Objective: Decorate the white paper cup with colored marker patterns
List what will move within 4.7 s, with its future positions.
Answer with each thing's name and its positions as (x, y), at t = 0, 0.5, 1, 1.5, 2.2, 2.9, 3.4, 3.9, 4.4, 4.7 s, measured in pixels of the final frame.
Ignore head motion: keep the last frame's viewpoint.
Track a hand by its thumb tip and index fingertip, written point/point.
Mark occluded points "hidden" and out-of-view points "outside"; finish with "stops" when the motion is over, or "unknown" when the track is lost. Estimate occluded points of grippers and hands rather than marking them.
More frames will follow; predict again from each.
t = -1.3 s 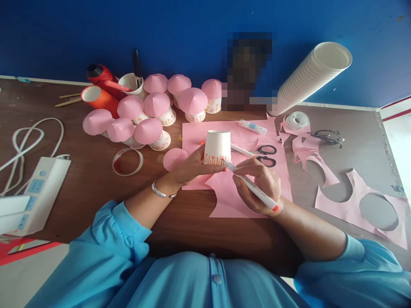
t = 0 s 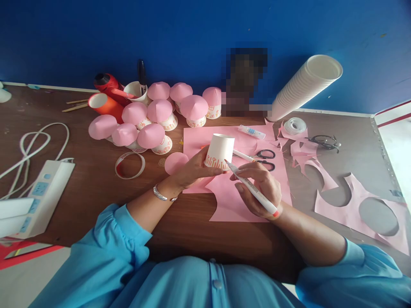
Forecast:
left hand: (228, 171)/(225, 151) (227, 171)/(224, 151) (227, 170)/(224, 150) (226, 171)/(227, 151) (226, 171)/(224, 151) (227, 170)/(223, 151) (227, 171)/(223, 152) (225, 171)/(224, 151) (229, 168)/(231, 158) (229, 170)/(228, 159)

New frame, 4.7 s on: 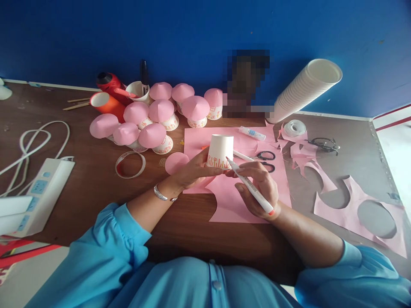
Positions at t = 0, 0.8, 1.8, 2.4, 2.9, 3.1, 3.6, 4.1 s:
left hand: (230, 171)/(229, 160) (228, 171)/(226, 153) stops

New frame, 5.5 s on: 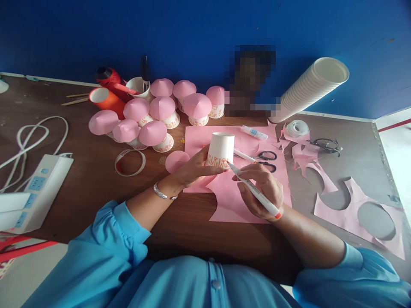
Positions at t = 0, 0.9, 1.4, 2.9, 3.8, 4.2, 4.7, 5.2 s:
white marker with red end: (254, 190) (255, 187) (254, 187) (254, 187) (254, 186) (254, 186) (254, 188) (259, 166)
left hand: (228, 170)/(226, 152) (223, 165)/(227, 150) (224, 167)/(228, 151) (223, 168)/(229, 152) (224, 167)/(229, 152) (223, 167)/(229, 151) (226, 167)/(228, 152) (218, 165)/(227, 152)
right hand: (240, 182)/(237, 176) (240, 178)/(239, 175) (239, 179)/(237, 175) (239, 178)/(237, 173) (239, 177)/(239, 173) (239, 177)/(238, 174) (238, 178)/(237, 174) (227, 177)/(247, 152)

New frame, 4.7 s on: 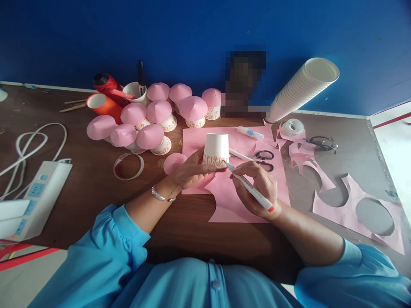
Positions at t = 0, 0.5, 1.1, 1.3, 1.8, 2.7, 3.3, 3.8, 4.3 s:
white paper cup with red patterns: (216, 151) (215, 150) (219, 157) (220, 156) (212, 147) (208, 146) (211, 147) (211, 149) (213, 151)
white marker with red end: (250, 187) (255, 166) (250, 160) (252, 160) (256, 165) (257, 151) stops
left hand: (223, 168)/(224, 153) (215, 167)/(224, 153) (224, 180)/(225, 153) (225, 177)/(225, 154) (211, 164)/(217, 150) (202, 162)/(215, 148) (210, 165)/(217, 146) (218, 168)/(214, 145) (221, 169)/(216, 149)
right hand: (235, 179)/(233, 175) (224, 178)/(242, 153) (221, 176)/(237, 150) (223, 176)/(239, 148) (241, 174)/(243, 147) (263, 142)/(242, 144) (259, 142)/(249, 152) stops

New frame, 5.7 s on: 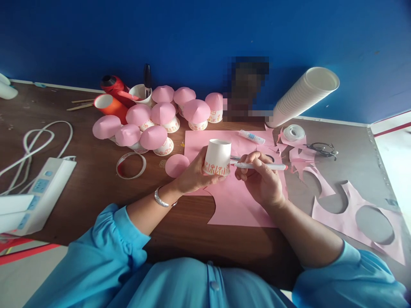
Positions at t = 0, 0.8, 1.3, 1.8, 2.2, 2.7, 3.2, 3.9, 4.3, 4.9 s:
white marker with red end: (259, 166) (262, 171) (262, 171) (261, 172) (260, 172) (261, 174) stops
right hand: (254, 158)/(250, 167) (251, 164)/(247, 171) (250, 165)/(246, 171) (249, 166)/(245, 171) (248, 166)/(245, 171) (247, 168)/(245, 172) stops

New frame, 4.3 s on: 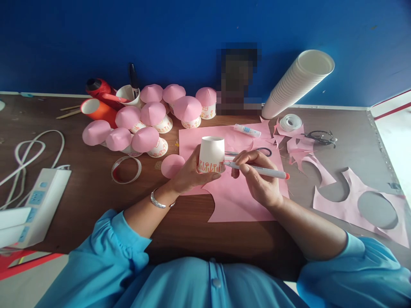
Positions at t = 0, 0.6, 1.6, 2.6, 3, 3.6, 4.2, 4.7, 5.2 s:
right hand: (241, 165)/(239, 169) (240, 166)/(239, 169) (239, 167)/(239, 170) (246, 157)/(241, 161) (242, 161)/(238, 164) (239, 166)/(238, 167) (239, 166)/(237, 169) unknown

